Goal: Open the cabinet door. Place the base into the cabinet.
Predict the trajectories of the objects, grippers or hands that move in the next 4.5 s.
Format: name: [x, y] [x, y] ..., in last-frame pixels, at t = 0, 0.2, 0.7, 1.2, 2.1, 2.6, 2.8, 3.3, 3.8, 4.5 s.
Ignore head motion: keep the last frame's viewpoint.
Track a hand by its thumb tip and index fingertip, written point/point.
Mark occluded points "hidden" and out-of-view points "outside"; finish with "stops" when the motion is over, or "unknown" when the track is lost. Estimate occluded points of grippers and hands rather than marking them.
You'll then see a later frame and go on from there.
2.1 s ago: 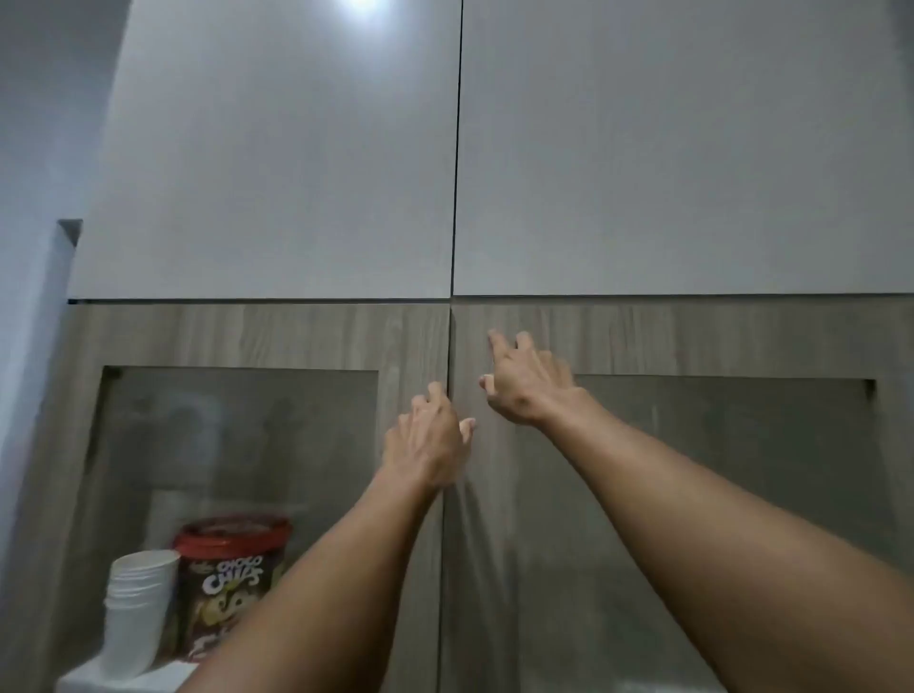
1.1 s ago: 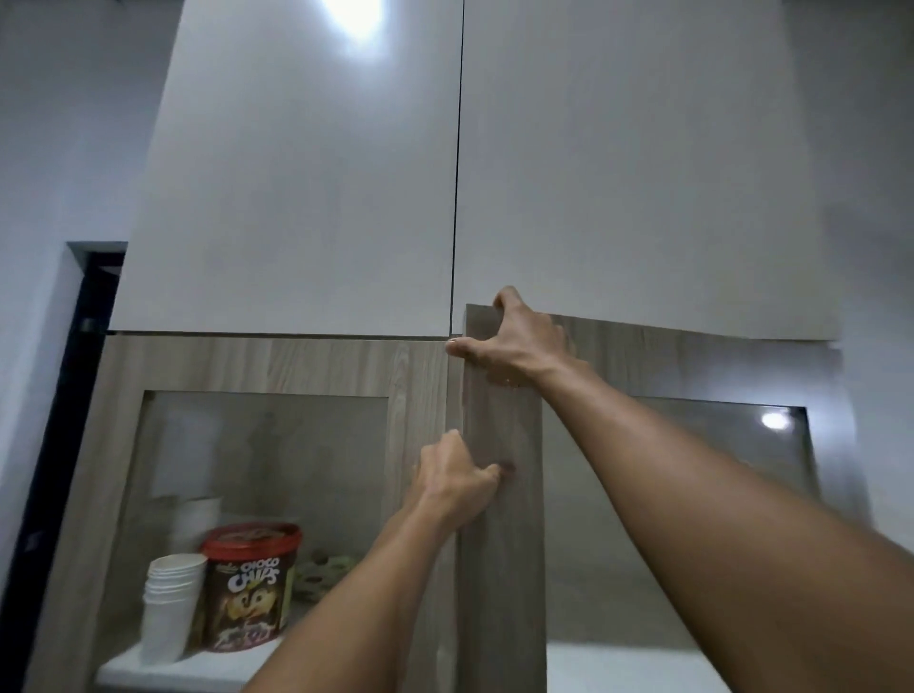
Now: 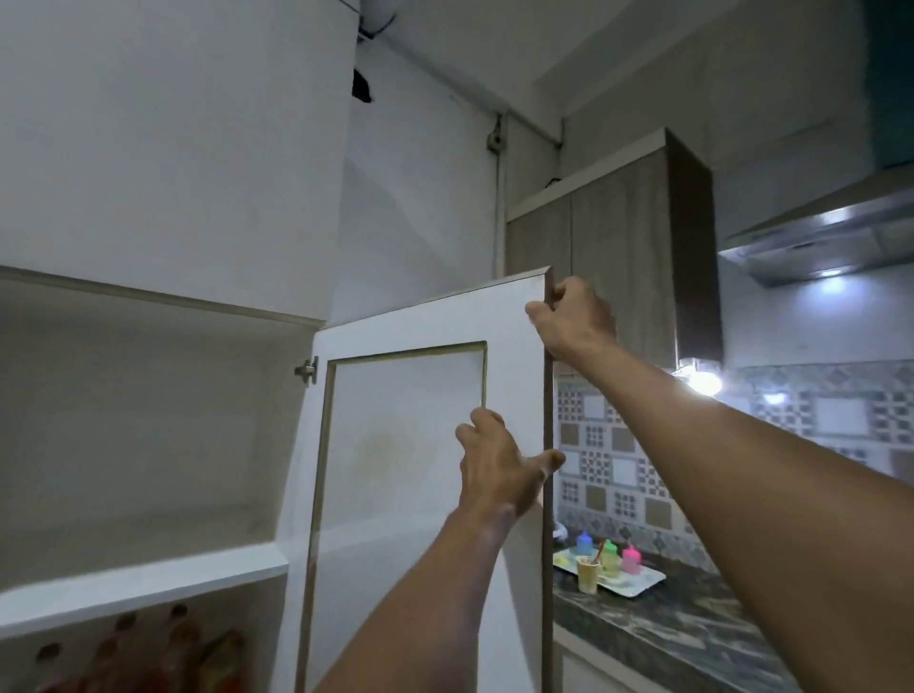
glass-panel cabinet door: [421, 514] [443, 504] [442, 527] [370, 576] stops
left hand: [564, 447]/[505, 416] [591, 452]/[530, 414] [581, 463]/[519, 421] [166, 532]/[124, 506] unknown
right hand: [532, 300]/[546, 296] [567, 320]/[572, 329] [568, 337]/[580, 324] [232, 467]/[244, 430] unknown

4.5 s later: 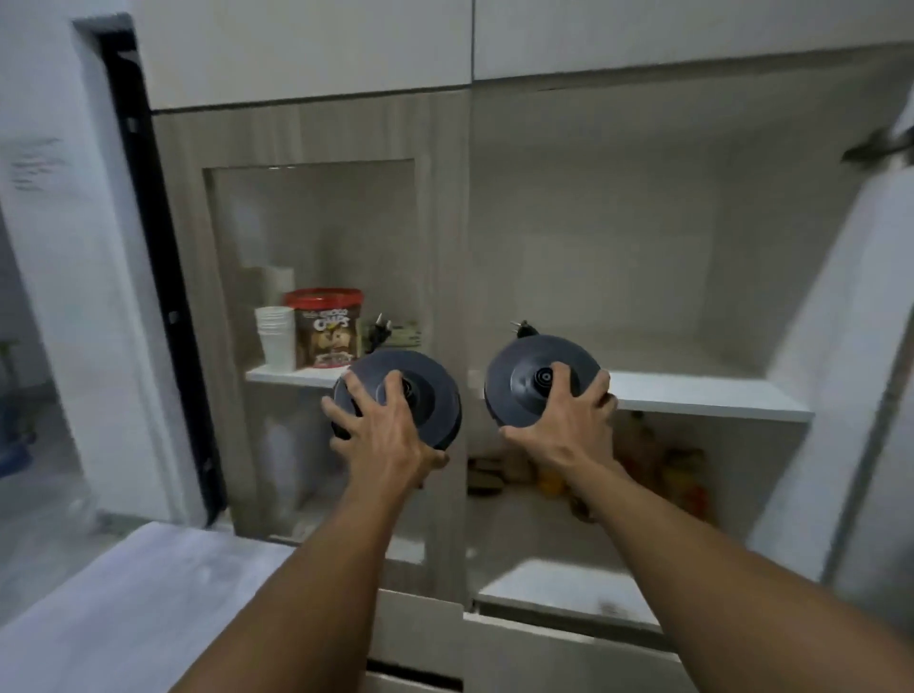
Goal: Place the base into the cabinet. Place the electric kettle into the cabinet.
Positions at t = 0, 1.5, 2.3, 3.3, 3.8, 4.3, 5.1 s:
round black kettle base: [398, 403] [566, 362] hidden hidden [564, 371] stops
round black kettle base: [543, 383] [631, 355] hidden hidden [660, 371] stops
steel electric kettle: outside outside outside outside outside [372, 504] [567, 302]
steel electric kettle: outside outside outside outside outside [595, 477] [679, 307]
left hand: [447, 448]/[397, 377] [582, 382]/[544, 343] [117, 654]/outside outside outside [384, 391]/[373, 396] [576, 264]/[564, 276]
right hand: [502, 426]/[554, 365] [607, 375]/[641, 348] [214, 584]/[240, 520] outside outside [611, 400]/[622, 413] [695, 270]/[700, 280]

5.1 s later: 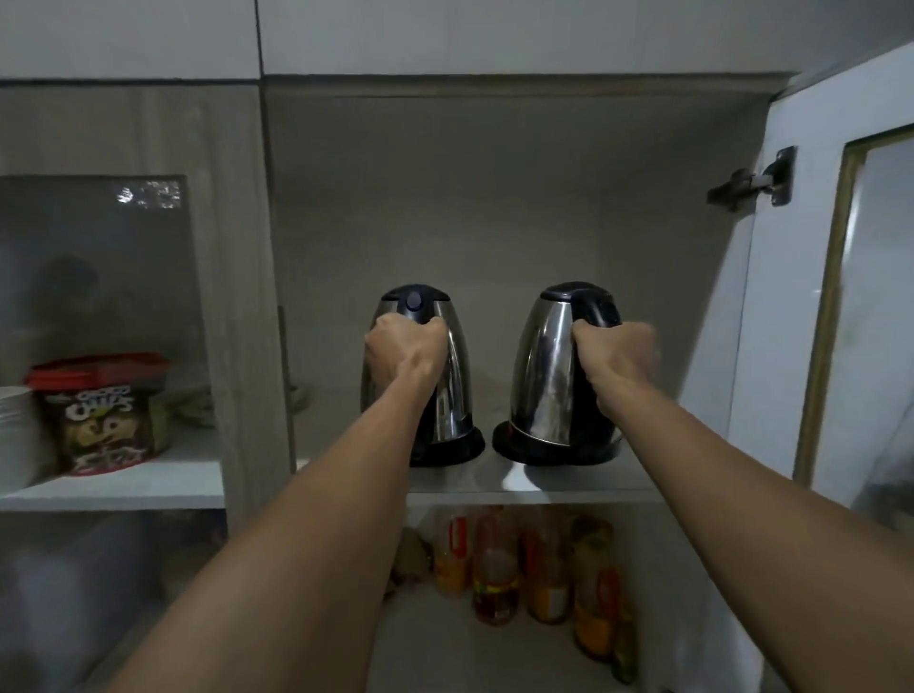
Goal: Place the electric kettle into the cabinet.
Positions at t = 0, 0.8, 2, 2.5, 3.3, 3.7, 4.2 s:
round black kettle base: [450, 453] [450, 453] [465, 428] [468, 403] [447, 403] stops
round black kettle base: [550, 450] [550, 450] [509, 425] [506, 398] [524, 402] stops
steel electric kettle: [420, 372] [445, 377] [441, 361] [449, 348] stops
steel electric kettle: [566, 372] [538, 376] [522, 366] [515, 351] stops
left hand: [430, 318]/[419, 335] [443, 351]/[441, 357] [456, 406]/[446, 408] [458, 388]/[450, 393] [455, 409]/[432, 400] [257, 525]/[199, 471] unknown
right hand: [579, 325]/[586, 336] [535, 341]/[546, 349] [511, 405]/[540, 407] [507, 382]/[532, 382] [515, 408]/[542, 405] [347, 483]/[379, 449] unknown

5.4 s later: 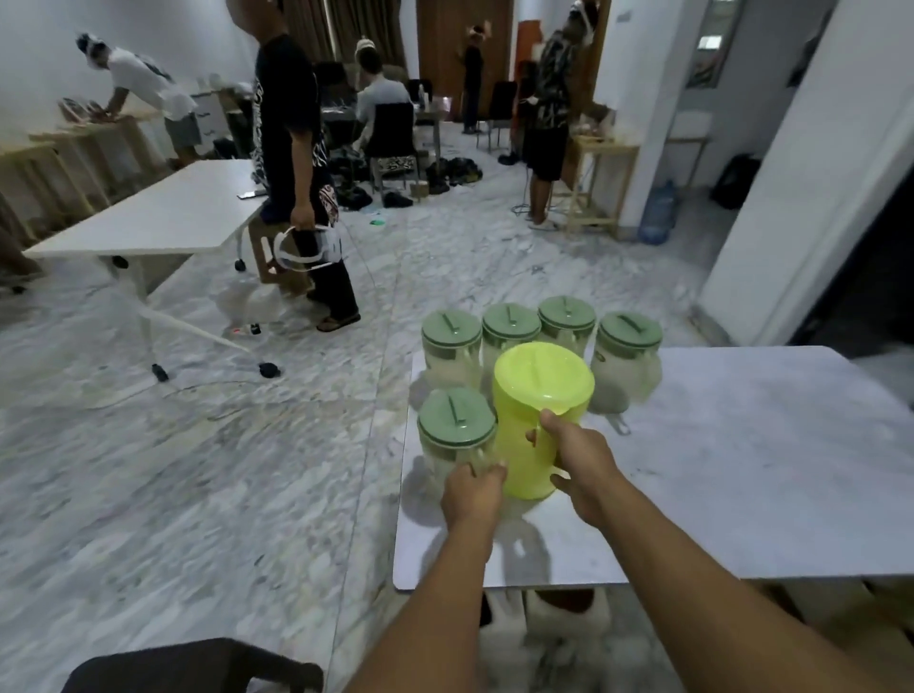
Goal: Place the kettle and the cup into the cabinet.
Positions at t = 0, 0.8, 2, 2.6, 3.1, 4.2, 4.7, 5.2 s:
clear jug with green lid: [457, 443] outside hidden outside outside outside stops
left hand: [502, 461]/[493, 471] outside unknown

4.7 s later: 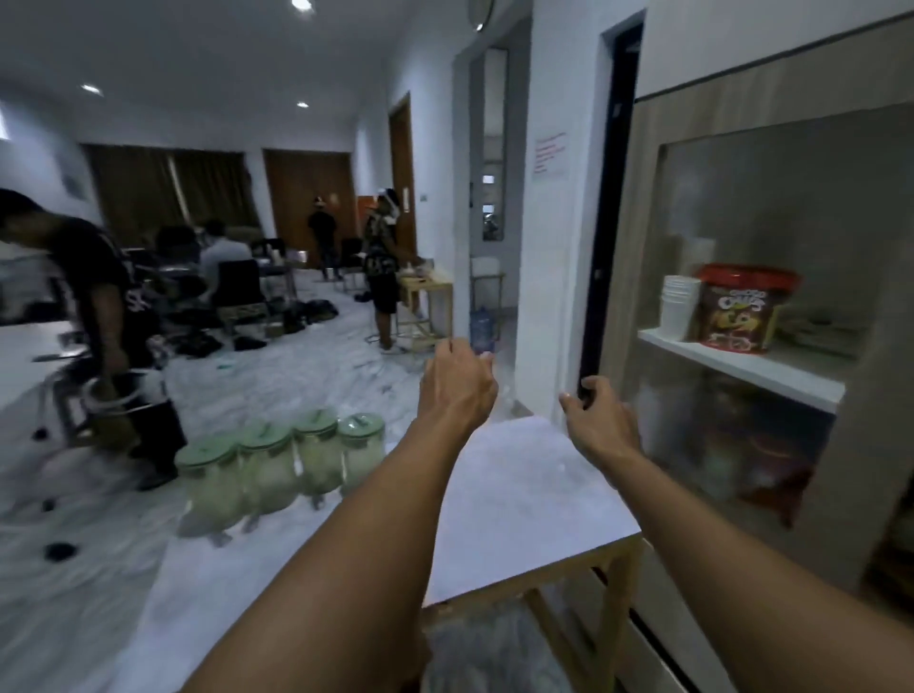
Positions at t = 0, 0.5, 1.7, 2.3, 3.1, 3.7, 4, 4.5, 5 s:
clear jug with green lid: [211, 483] [211, 483] [191, 473] [337, 399] outside outside outside outside outside
clear jug with green lid: [267, 466] [267, 466] [257, 480] [435, 432] hidden outside outside outside outside
left hand: [484, 349]/[466, 349] [120, 409]/[110, 418] [207, 478]/[205, 484] [342, 366]/[364, 386] outside outside outside outside outside
right hand: [565, 390]/[581, 382] [217, 416]/[246, 416] [246, 465]/[244, 487] [426, 419]/[424, 437] unknown

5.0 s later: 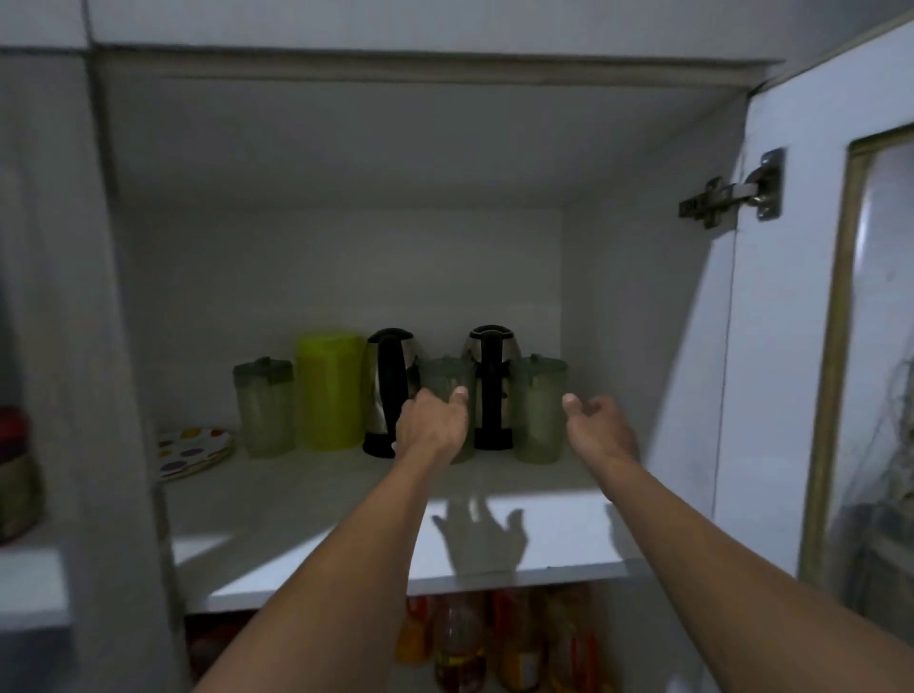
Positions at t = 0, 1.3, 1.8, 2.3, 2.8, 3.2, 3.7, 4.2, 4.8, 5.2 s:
clear jug with green lid: hidden hidden hidden hidden hidden hidden hidden [305, 548] [261, 442] hidden
clear jug with green lid: hidden hidden hidden hidden hidden hidden hidden [484, 620] [348, 435] [345, 403]

